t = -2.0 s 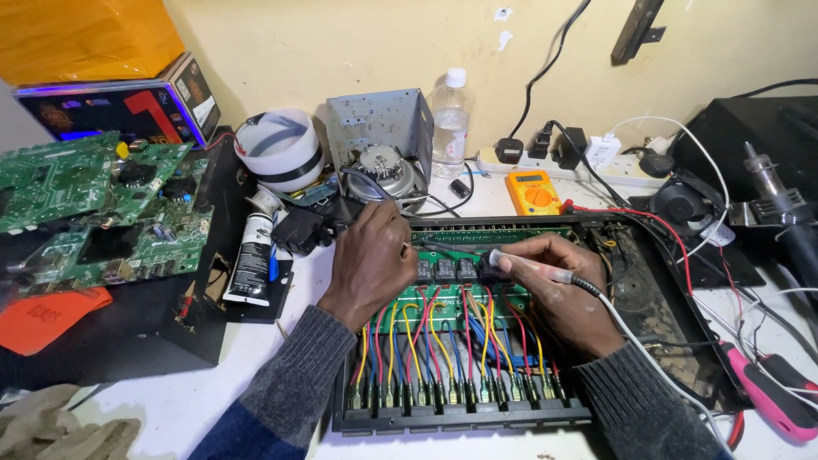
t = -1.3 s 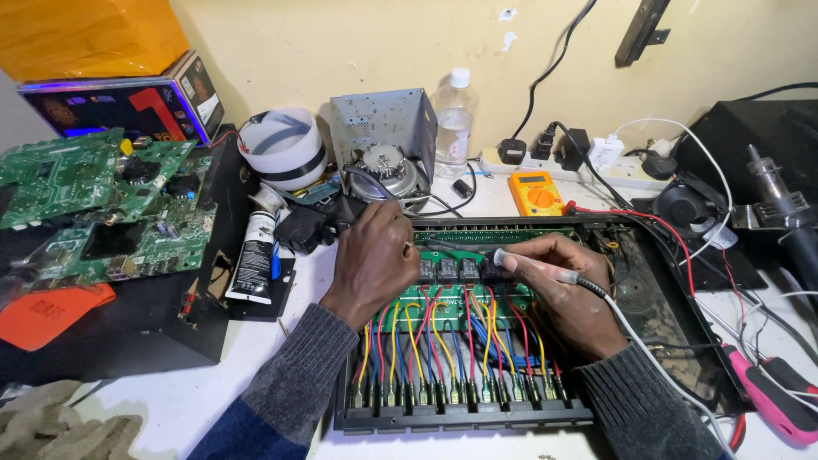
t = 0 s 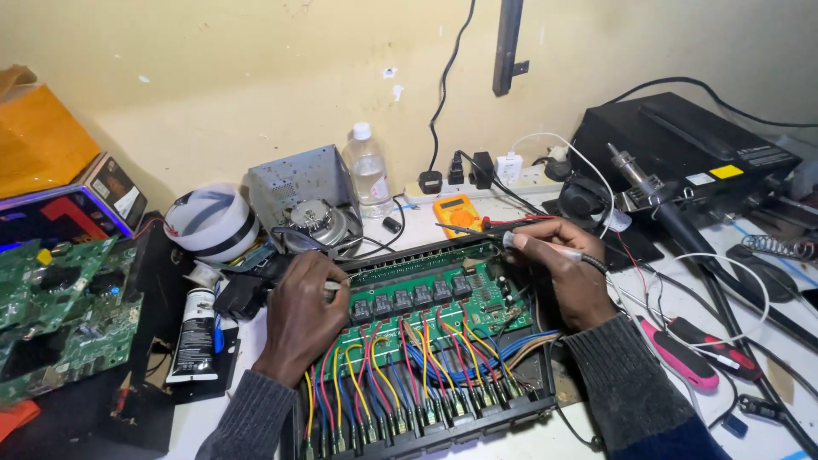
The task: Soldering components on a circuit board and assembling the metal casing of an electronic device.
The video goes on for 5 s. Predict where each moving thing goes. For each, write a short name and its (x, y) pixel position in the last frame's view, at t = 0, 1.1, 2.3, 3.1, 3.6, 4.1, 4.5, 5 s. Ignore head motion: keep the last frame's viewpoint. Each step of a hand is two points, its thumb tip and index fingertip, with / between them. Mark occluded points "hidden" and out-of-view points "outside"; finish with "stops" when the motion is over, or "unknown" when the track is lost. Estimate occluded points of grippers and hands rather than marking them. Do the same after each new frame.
soldering iron: (530, 244) (544, 258) (531, 260) stops
white solder wire spool: (331, 289) (417, 245) (411, 264) stops
left hand: (340, 290)/(340, 289) (430, 251)/(433, 240) (412, 269)/(420, 254) stops
right hand: (511, 240)/(515, 230) (530, 254)/(528, 242) (519, 259)/(520, 245) stops

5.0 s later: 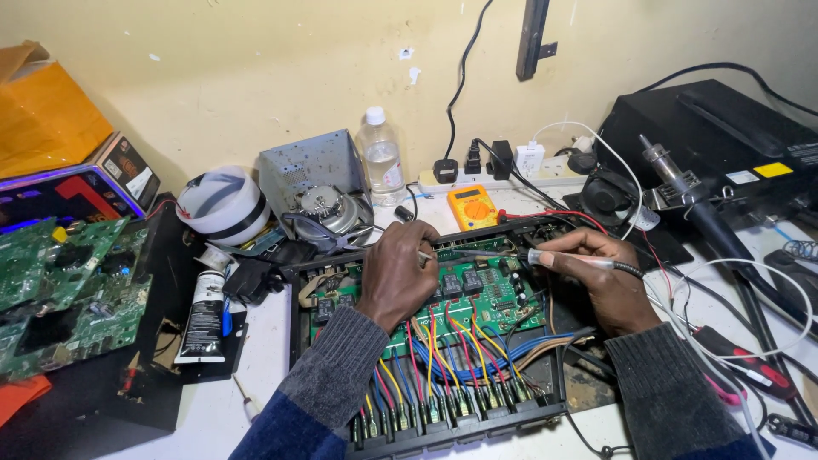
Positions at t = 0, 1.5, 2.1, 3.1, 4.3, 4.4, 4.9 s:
soldering iron: (555, 259) (552, 259) (563, 254) (591, 242) (573, 248) stops
white solder wire spool: (422, 258) (422, 257) (422, 256) (421, 258) (360, 256) (359, 256) (364, 261)
left hand: (425, 262)/(434, 245) (424, 259)/(432, 242) (425, 259)/(432, 241) (430, 260)/(435, 243) (379, 251)/(377, 233) (379, 249)/(379, 233) (382, 258)/(384, 239)
right hand: (540, 258)/(540, 243) (537, 259)/(539, 242) (544, 248)/(544, 234) (572, 236)/(574, 226) (557, 243)/(564, 232) stops

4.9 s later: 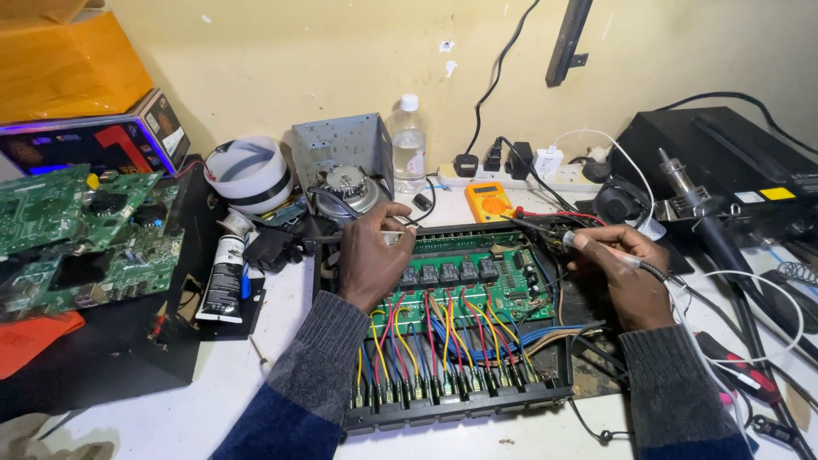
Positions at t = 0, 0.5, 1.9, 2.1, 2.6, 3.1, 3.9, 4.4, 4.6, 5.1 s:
soldering iron: (587, 245) (539, 239) (537, 249) (550, 245) (546, 260) (525, 266) (769, 248) outside outside outside
white solder wire spool: (390, 238) (428, 257) (392, 250) (382, 249) (401, 254) (399, 253) (345, 229) (295, 248) (291, 248) (289, 263)
left hand: (408, 237)/(410, 219) (448, 263)/(455, 240) (412, 247)/(418, 247) (403, 245)/(399, 254) (415, 250)/(407, 254) (409, 253)/(400, 256) (374, 217)/(368, 222) (323, 228)/(316, 232) (320, 227)/(313, 229) (315, 239)/(312, 236)
right hand: (573, 240)/(581, 230) (501, 262)/(503, 229) (516, 260)/(513, 247) (545, 247)/(543, 232) (542, 259)/(541, 250) (519, 269)/(517, 253) (762, 231)/(753, 236) outside outside outside

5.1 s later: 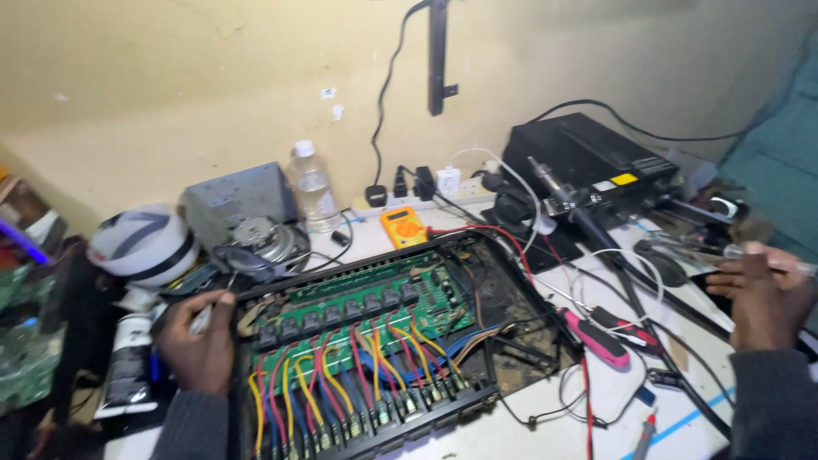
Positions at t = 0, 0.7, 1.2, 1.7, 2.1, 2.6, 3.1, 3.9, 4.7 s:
soldering iron: (754, 258) (692, 255) stops
white solder wire spool: (195, 329) (194, 356) (200, 381) stops
left hand: (223, 297)/(220, 295) (220, 349)/(202, 323) (335, 387)/(336, 344) (330, 386)/(338, 350) (335, 383)/(340, 357) (335, 384)/(340, 354) (333, 393)/(342, 366) (338, 402)/(343, 368) (251, 376)/(216, 336)
right hand: (749, 243)/(734, 258) (596, 257)/(599, 252) (409, 358)/(402, 348) (410, 356)/(403, 349) (433, 360)/(432, 358) (421, 365)/(440, 369) (473, 334)/(474, 325) (618, 280)/(631, 273) (491, 339)/(486, 327)

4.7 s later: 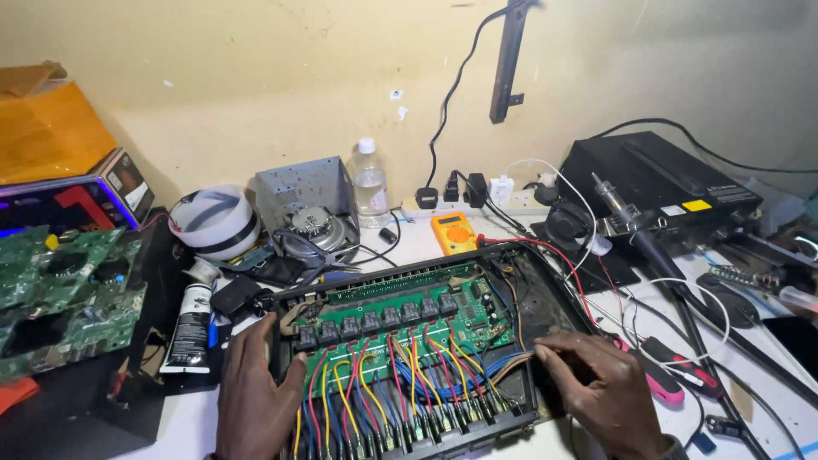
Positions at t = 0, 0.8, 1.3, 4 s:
black device chassis with relay circuit board: (428, 355) (446, 376) (425, 391) (376, 355)
left hand: (298, 359)/(271, 317) (283, 375)/(274, 351) (238, 452)/(216, 401) outside
right hand: (539, 358)/(534, 345) (609, 356)/(596, 329) (595, 384)/(595, 369) unknown

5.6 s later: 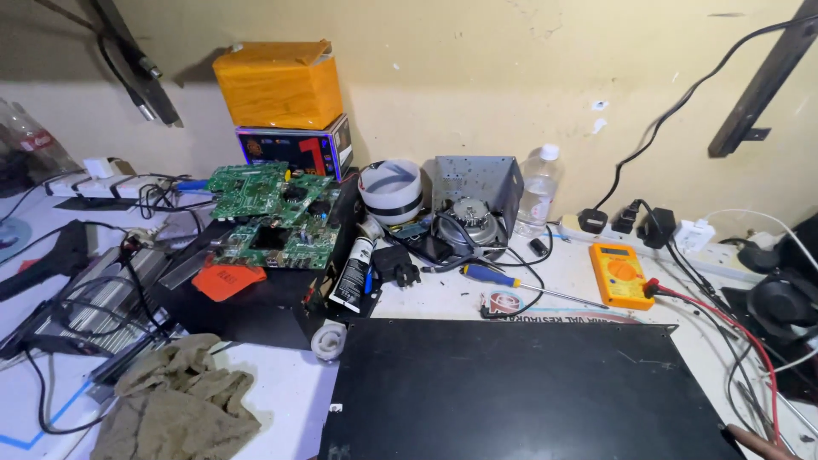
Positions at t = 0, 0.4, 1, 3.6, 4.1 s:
black metal cover panel: hidden (519, 392) (475, 362) (539, 411) (541, 419)

